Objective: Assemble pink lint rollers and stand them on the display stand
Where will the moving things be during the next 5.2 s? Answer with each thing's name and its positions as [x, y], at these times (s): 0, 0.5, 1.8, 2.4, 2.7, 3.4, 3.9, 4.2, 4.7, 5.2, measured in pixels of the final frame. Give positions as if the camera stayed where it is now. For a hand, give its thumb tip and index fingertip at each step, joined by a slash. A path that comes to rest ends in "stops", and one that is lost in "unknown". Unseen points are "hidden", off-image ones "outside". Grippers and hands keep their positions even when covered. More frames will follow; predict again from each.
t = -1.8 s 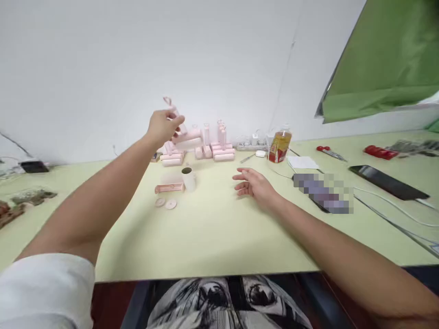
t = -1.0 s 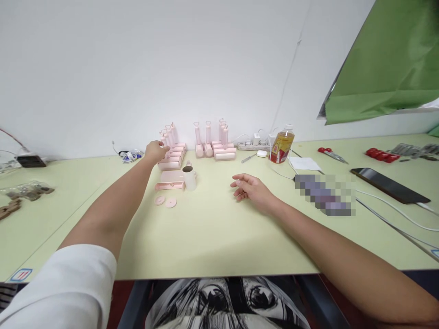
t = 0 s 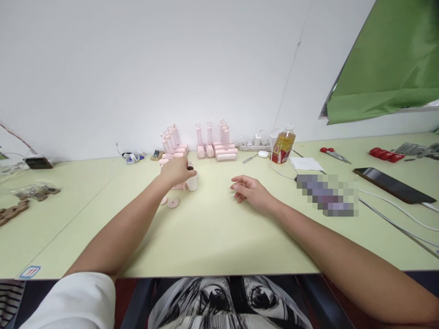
white adhesive paper roll: [192, 180] [221, 182] [223, 189] stops
pink round end cap: [172, 203] [172, 203] [172, 203] [174, 203] [179, 203] [206, 188] stops
left hand: [195, 173]/[186, 170] [212, 185]/[199, 188] [207, 184]/[205, 197] [174, 205]/[169, 206] [180, 207]/[171, 206] [209, 191]/[207, 187] [210, 192]/[208, 187] [210, 194]/[209, 189] stops
right hand: [232, 187]/[231, 182] [230, 191]/[229, 186] [237, 177]/[234, 187] [234, 182]/[237, 188] [234, 182]/[237, 188] [237, 180]/[243, 179] [236, 179]/[242, 180] [236, 180]/[241, 181] stops

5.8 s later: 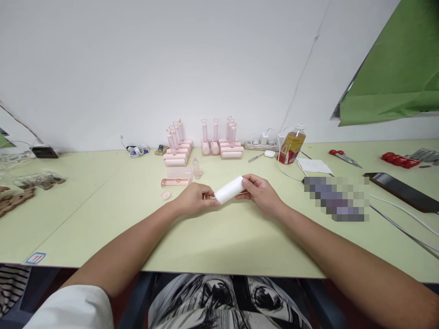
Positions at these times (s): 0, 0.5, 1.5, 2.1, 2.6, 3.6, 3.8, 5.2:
pink round end cap: [165, 195] [165, 195] [205, 196] [226, 248] [221, 226] [212, 190] [217, 190] [222, 184]
pink roller housing: [176, 182] [176, 182] [176, 182] [176, 182] [176, 182] [176, 182] [176, 182] [186, 180]
left hand: [219, 204]/[214, 203] [228, 217]/[215, 214] [203, 199]/[207, 192] [211, 196]/[215, 198] [244, 261]/[251, 250] [215, 190]/[213, 183] [218, 196]/[217, 187] [188, 179]/[188, 178]
right hand: [240, 180]/[239, 182] [227, 206]/[226, 194] [230, 198]/[232, 190] [228, 201]/[230, 194] [229, 199]/[232, 192] [230, 209]/[222, 195] [229, 211]/[221, 196] [230, 203]/[226, 190]

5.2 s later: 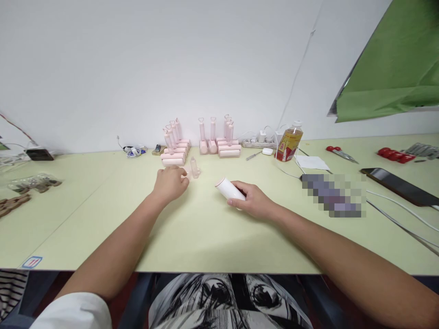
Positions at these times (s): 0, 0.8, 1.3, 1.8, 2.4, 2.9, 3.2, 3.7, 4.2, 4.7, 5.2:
white adhesive paper roll: [230, 192] [241, 193] [240, 187] [233, 187] [227, 195] [226, 199] [226, 201] [228, 205] stops
pink roller housing: [184, 180] [186, 188] [192, 185] [202, 199] [218, 208] [219, 210] [219, 212] [222, 217] [224, 221] stops
left hand: [185, 178]/[186, 178] [184, 187]/[180, 186] [193, 188]/[192, 186] [203, 190]/[209, 180] [218, 186]/[216, 187] [218, 188]/[214, 190] [220, 188]/[220, 183] [218, 199]/[221, 194] [218, 202]/[216, 203] [219, 198]/[216, 200] [223, 195]/[225, 202]
right hand: [228, 201]/[224, 188] [236, 190]/[237, 174] [237, 180]/[238, 170] [233, 188]/[236, 172] [225, 198]/[228, 176] [226, 205]/[223, 179] [226, 209]/[222, 182] [226, 213]/[220, 187] [227, 220]/[217, 194] [230, 222]/[216, 194] [227, 221]/[217, 186]

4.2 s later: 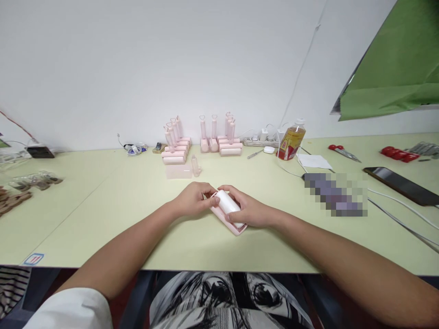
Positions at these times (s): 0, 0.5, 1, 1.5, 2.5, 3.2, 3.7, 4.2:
white adhesive paper roll: [229, 207] [230, 207] [230, 205] [229, 206] [229, 207] [226, 199] [225, 183] [227, 194]
pink roller housing: [225, 219] [225, 219] [225, 220] [224, 222] [224, 220] [222, 210] [233, 190] [236, 198]
left hand: [219, 200]/[217, 201] [220, 196]/[217, 199] [224, 194]/[226, 201] [221, 193]/[219, 204] [224, 200]/[223, 196] [221, 191]/[213, 192] [225, 197]/[214, 190] [194, 170]/[195, 155]
right hand: [228, 219]/[218, 192] [231, 221]/[217, 193] [228, 220]/[218, 184] [227, 223]/[216, 185] [228, 222]/[214, 186] [226, 210]/[220, 180] [231, 187]/[231, 178] [234, 189]/[234, 176]

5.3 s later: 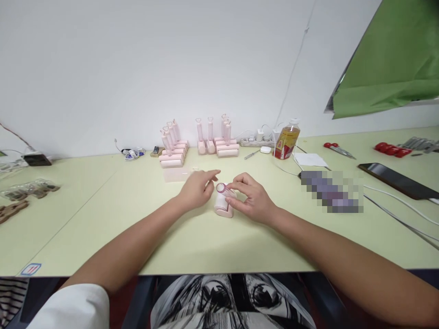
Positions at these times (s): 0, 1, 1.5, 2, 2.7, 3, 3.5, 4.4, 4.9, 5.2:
white adhesive paper roll: [221, 201] [221, 201] [221, 201] [221, 201] [222, 197] [222, 195] [209, 182] [206, 175] [206, 177] [206, 180]
pink roller housing: [227, 211] [227, 211] [227, 211] [227, 211] [230, 204] [230, 201] [213, 189] [212, 179] [213, 182] [215, 183]
translucent pink handle with heart loop: [222, 188] [223, 191] [221, 198] [220, 199] [233, 181] [249, 185] [230, 181] [224, 188] stops
left hand: [212, 182]/[221, 172] [210, 182]/[206, 187] [213, 195]/[206, 208] [216, 197]/[207, 210] [221, 192]/[216, 191] [227, 206]/[221, 186] [204, 183]/[207, 182] [201, 174]/[205, 177] [207, 181]/[208, 178] [212, 190]/[211, 178]
right hand: [228, 198]/[224, 189] [231, 199]/[224, 191] [227, 205]/[221, 196] [228, 206]/[221, 196] [238, 184]/[237, 178] [253, 166]/[246, 174] [231, 193]/[228, 185] [228, 196]/[223, 195] stops

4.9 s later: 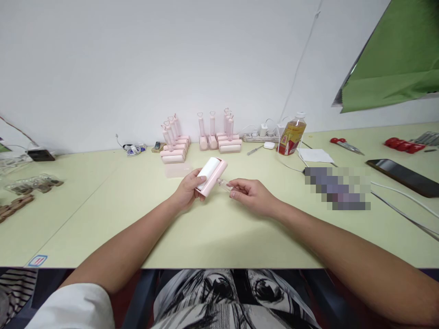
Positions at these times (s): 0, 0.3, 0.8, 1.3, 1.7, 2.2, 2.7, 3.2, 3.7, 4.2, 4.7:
white adhesive paper roll: [208, 173] [208, 176] [211, 178] [211, 175] [211, 176] [209, 179] [209, 181] [208, 183] [208, 186] [212, 179] [207, 179]
pink roller housing: [215, 178] [216, 179] [220, 182] [218, 182] [218, 181] [217, 184] [217, 186] [216, 188] [216, 190] [220, 181] [208, 177]
translucent pink handle with heart loop: [226, 185] [226, 187] [228, 190] [228, 187] [228, 187] [228, 190] [228, 191] [227, 192] [227, 195] [226, 193] [208, 158]
clear plastic roller cover: [178, 170] [178, 170] [178, 170] [184, 171] [187, 171] [196, 177] [199, 179] [198, 179] [204, 186] [208, 181] [206, 186]
left hand: [209, 177]/[210, 174] [214, 186]/[212, 174] [218, 192]/[214, 178] [195, 167]/[196, 163] [185, 177]/[187, 164] [200, 168]/[197, 171] [204, 170]/[200, 170] [204, 171]/[199, 170] [211, 178]/[206, 176] [218, 186]/[217, 173] [207, 168]/[207, 162]
right hand: [230, 194]/[226, 191] [231, 195]/[226, 192] [231, 197]/[228, 199] [229, 194]/[226, 194] [229, 194]/[226, 193] [229, 196]/[225, 195] [229, 198]/[224, 197] [229, 199]/[226, 200] [228, 201]/[225, 202] [226, 199]/[224, 199] [237, 180]/[226, 183]

